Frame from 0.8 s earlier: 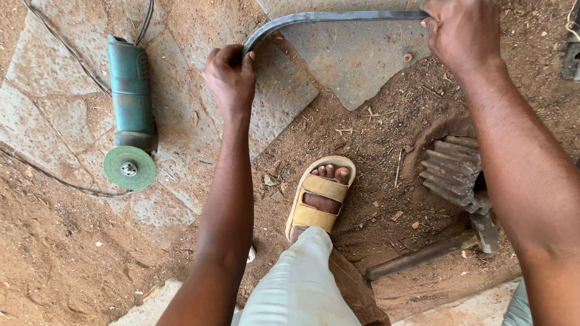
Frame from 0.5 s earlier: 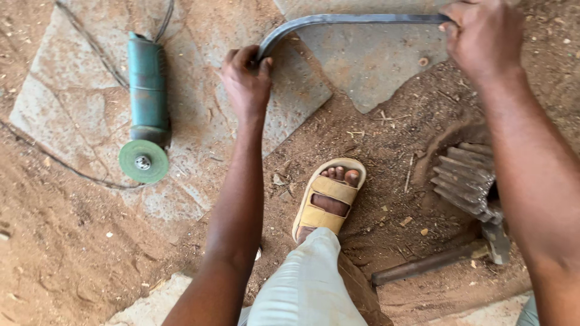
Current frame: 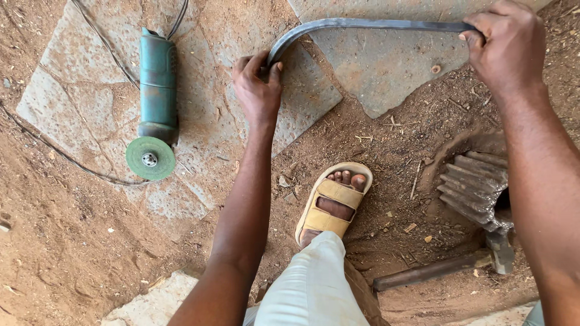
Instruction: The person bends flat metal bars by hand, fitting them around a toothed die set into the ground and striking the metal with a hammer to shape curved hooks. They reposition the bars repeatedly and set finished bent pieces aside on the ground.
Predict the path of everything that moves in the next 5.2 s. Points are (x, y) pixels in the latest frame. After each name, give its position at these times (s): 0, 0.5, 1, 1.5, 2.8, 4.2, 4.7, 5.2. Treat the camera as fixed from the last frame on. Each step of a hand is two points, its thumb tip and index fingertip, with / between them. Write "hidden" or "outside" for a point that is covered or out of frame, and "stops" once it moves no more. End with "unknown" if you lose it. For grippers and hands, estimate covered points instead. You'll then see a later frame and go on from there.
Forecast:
curved flat metal bar: (355, 24) (353, 23) (353, 21) (354, 19) outside (514, 161) (506, 163) (514, 156)
wooden-handled hammer: (455, 264) (455, 264) (455, 264) (455, 264) (455, 264) outside (556, 269) outside
left hand: (278, 66)/(266, 54) (278, 66)/(267, 56) (278, 62)/(267, 52) (276, 55)/(268, 50) (341, 118)/(340, 98) (439, 166)/(413, 165) (445, 168)/(427, 160) (440, 168)/(428, 155)
right hand: (467, 24)/(467, 19) (469, 20)/(469, 17) (471, 15)/(469, 13) (469, 16)/(469, 12) (380, 14)/(383, 3) (505, 313)/(490, 305) (524, 251)/(557, 254) outside

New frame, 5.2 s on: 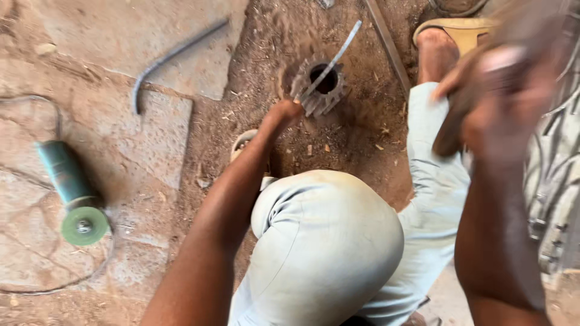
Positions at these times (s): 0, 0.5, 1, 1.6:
curved flat metal bar: (329, 68) (323, 73) (325, 73) (317, 79)
wooden-handled hammer: (480, 81) (343, 76) (509, 48) (362, 125)
left hand: (301, 106)/(294, 106) (299, 100)/(290, 110) (281, 101)/(276, 115) (278, 109)/(271, 122)
right hand: (458, 72)/(458, 59) (344, 96)/(354, 101) (504, 44)/(505, 34) (359, 142)/(348, 147)

